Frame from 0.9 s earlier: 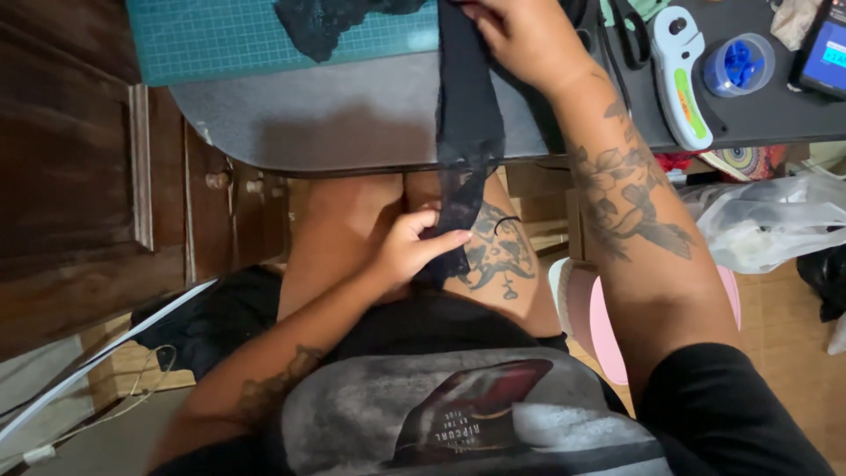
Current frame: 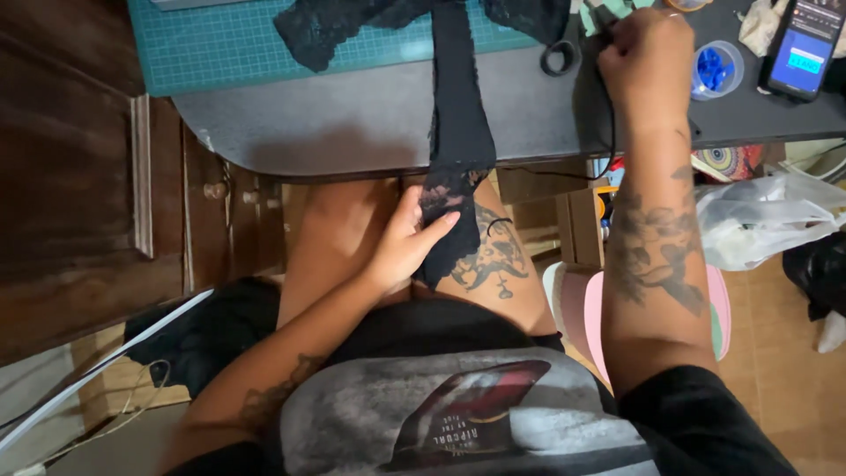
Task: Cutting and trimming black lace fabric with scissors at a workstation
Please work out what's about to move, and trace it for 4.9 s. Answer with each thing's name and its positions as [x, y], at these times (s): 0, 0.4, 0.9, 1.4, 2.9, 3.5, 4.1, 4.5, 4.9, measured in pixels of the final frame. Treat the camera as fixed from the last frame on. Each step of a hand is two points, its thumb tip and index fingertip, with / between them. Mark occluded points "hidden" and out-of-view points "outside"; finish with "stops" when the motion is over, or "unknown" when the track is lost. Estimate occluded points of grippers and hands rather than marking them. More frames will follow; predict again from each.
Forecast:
black-handled scissors: [601, 22] [694, 42] [454, 200] [380, 226] [418, 240] [413, 248] [417, 245] [417, 247] [404, 241]
left hand: [455, 216]/[448, 192] [431, 212]/[418, 185] [433, 261]/[433, 223] [415, 279]/[406, 264] [421, 297]/[421, 298] [426, 301]/[416, 303] [426, 301]/[419, 301] [425, 297]/[422, 300] [422, 313]/[422, 290]
right hand: [626, 52]/[618, 36] [719, 125]/[716, 97] [441, 249]/[447, 235] [455, 237]/[450, 228] [448, 200]/[441, 167] [446, 199]/[441, 168] [448, 198]/[444, 167] [446, 196]/[443, 167] [444, 178]/[445, 144]

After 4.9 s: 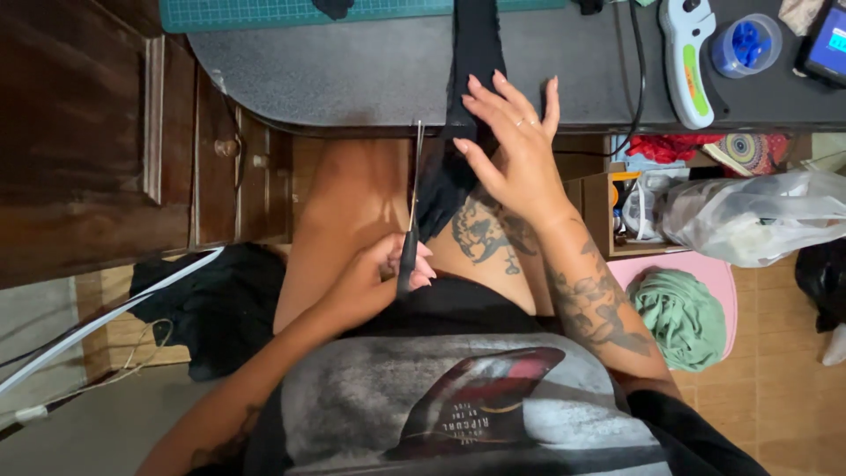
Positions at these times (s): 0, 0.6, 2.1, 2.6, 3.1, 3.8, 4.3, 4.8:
black-handled scissors: [414, 205] [430, 190] [452, 198] [439, 202] [499, 197] [443, 220] [438, 210] [456, 216]
left hand: [427, 278]/[428, 256] [441, 260]/[453, 250] [460, 269]/[459, 245] [459, 269]/[454, 243] [451, 260]/[461, 242] [464, 95]/[492, 39] [465, 82]/[492, 29] [425, 166]/[416, 134]
right hand: [459, 140]/[463, 104] [467, 120]/[470, 87] [455, 248]/[455, 242] [448, 271]/[457, 230] [441, 247]/[451, 235] [439, 265]/[416, 284] [430, 253]/[411, 268] [451, 268]/[424, 278]

